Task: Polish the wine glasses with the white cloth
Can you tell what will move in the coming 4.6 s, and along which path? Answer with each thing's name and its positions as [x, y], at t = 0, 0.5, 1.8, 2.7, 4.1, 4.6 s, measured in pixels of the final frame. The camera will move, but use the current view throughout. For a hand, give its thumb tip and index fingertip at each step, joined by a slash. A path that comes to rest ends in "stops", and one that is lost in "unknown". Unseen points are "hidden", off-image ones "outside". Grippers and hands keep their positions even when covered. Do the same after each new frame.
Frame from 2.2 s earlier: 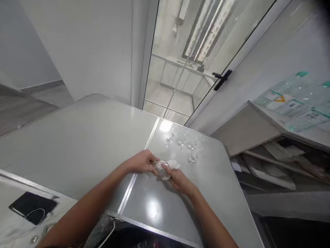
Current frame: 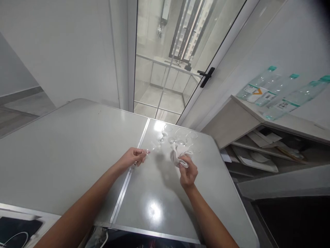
white cloth: [180, 154] [161, 185] [169, 178] [164, 196] [163, 193] [164, 192]
clear wine glass: [154, 148] [151, 158] [145, 153] [177, 135] hidden hidden
left hand: [148, 155]/[146, 162] [156, 158]/[155, 151] [150, 152]/[151, 150] [183, 137]/[186, 131] [183, 138]/[194, 142] [182, 139]/[196, 146]
right hand: [178, 163]/[174, 160] [159, 179]/[148, 167] [176, 165]/[173, 159] [159, 182]/[155, 183] stops

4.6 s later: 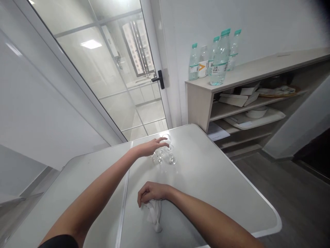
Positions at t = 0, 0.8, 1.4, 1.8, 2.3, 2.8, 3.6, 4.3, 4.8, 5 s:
white cloth: [153, 212] [155, 214] [153, 217] [152, 219] [152, 219] [152, 220] [148, 214] [148, 158] [152, 158] [149, 173]
bunch of clear wine glasses: [164, 153] [153, 156] [102, 184] [83, 199] [83, 200] [76, 201] stops
clear wine glass: hidden hidden hidden hidden hidden [61, 222] [87, 206] [129, 170] [138, 170] [142, 173]
left hand: [153, 150]/[168, 149] [144, 154]/[151, 156] [88, 185]/[94, 182] [74, 198]/[80, 192] [76, 198]/[81, 191] [74, 217]/[68, 219] [85, 203]/[86, 198] [131, 176]/[128, 169] [139, 178]/[136, 170] [142, 180]/[139, 172]
right hand: [142, 204]/[141, 207] [145, 204]/[141, 208] [144, 205]/[142, 210] [143, 205]/[143, 210] [142, 205]/[143, 210] [143, 205]/[144, 210] [139, 196]/[134, 191] [148, 156]/[150, 155] [156, 167]/[157, 150] [149, 177]/[148, 158]

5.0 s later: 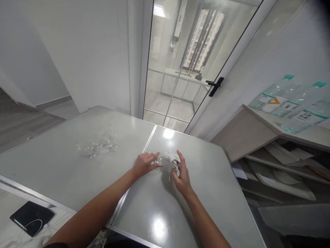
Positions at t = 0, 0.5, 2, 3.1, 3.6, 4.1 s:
white cloth: [174, 164] [167, 171] hidden [168, 168] [169, 168] [167, 164]
clear wine glass: [163, 159] [162, 172] [167, 164] [164, 165] [164, 166] [162, 163]
left hand: [162, 165]/[160, 156] [161, 178]/[163, 165] [163, 169]/[165, 160] [156, 155]/[153, 158] [155, 155]/[153, 160] [153, 152]/[152, 156]
right hand: [173, 168]/[178, 151] [172, 179]/[164, 165] unknown

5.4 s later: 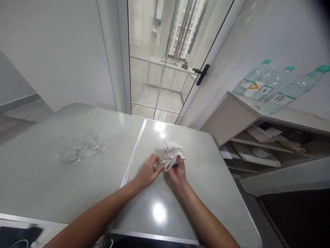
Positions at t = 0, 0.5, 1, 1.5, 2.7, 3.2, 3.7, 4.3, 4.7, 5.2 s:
white cloth: [173, 154] [168, 155] [165, 160] [173, 155] [160, 161] [154, 180] [158, 180] [166, 161] [163, 156] [169, 164]
clear wine glass: [168, 159] [167, 158] [169, 157] [170, 158] [169, 160] [157, 160] [155, 159] [152, 156] [160, 172] [153, 161]
left hand: [163, 165]/[158, 165] [160, 163]/[155, 165] [163, 164]/[162, 165] [161, 167]/[158, 169] [164, 171]/[160, 177] [152, 155]/[162, 156] [151, 158]/[157, 152] [152, 165]/[149, 148] [162, 178]/[163, 166] [159, 168]/[153, 152]
right hand: [176, 157]/[173, 153] [168, 161]/[168, 157] [164, 160]/[163, 161] [172, 164]/[170, 153] [164, 161]/[163, 163] [155, 172]/[154, 173] [156, 171]/[156, 172] [163, 157]/[162, 154] [162, 161]/[163, 159] [168, 161]/[165, 160]

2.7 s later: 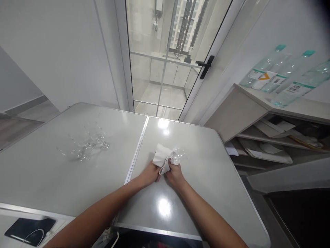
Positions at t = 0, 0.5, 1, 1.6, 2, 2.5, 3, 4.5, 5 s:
white cloth: [163, 158] [158, 176] [162, 177] [169, 158] [166, 152] [172, 161] [160, 170] [177, 156] [166, 159]
clear wine glass: [172, 157] [160, 156] [158, 156] [155, 153] [163, 168] [156, 158] [154, 154] [199, 142] [199, 142]
clear wine glass: hidden hidden hidden hidden hidden hidden hidden [97, 142] [112, 138]
left hand: [167, 167]/[164, 174] [154, 152]/[165, 153] [153, 155]/[160, 149] [155, 161]/[151, 145] [165, 175]/[166, 162] [162, 165]/[155, 148] [161, 157]/[155, 143] [104, 136]/[97, 135] [120, 137]/[113, 133]
right hand: [167, 158]/[166, 160] [158, 169]/[158, 169] [159, 167]/[159, 169] [167, 154]/[165, 151] [165, 158]/[167, 156] [171, 158]/[168, 156] [165, 175]/[154, 166] [179, 158]/[175, 154] [166, 158]/[170, 151]

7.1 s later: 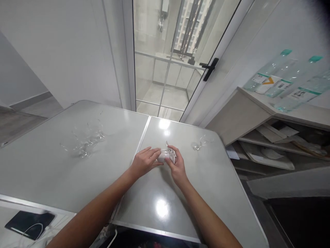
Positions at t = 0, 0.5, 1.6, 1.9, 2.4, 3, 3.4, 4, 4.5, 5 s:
white cloth: [168, 156] [168, 157] [167, 161] [167, 165] [167, 161] [168, 160] [167, 159] [169, 160] [172, 155] [166, 159]
left hand: [162, 162]/[160, 156] [159, 160]/[155, 158] [159, 162]/[153, 161] [158, 161]/[153, 160] [156, 159]/[154, 159] [157, 160]/[157, 160] [157, 160]/[156, 159] [160, 161]/[156, 162] [159, 154]/[157, 155] [150, 145]/[146, 153]
right hand: [166, 156]/[168, 147] [167, 164]/[168, 148] [171, 168]/[167, 147] [168, 167]/[166, 148] [168, 162]/[168, 146] [169, 161]/[168, 147] [170, 160]/[168, 145] [171, 159]/[168, 150] [172, 155]/[173, 148] [163, 168]/[160, 156]

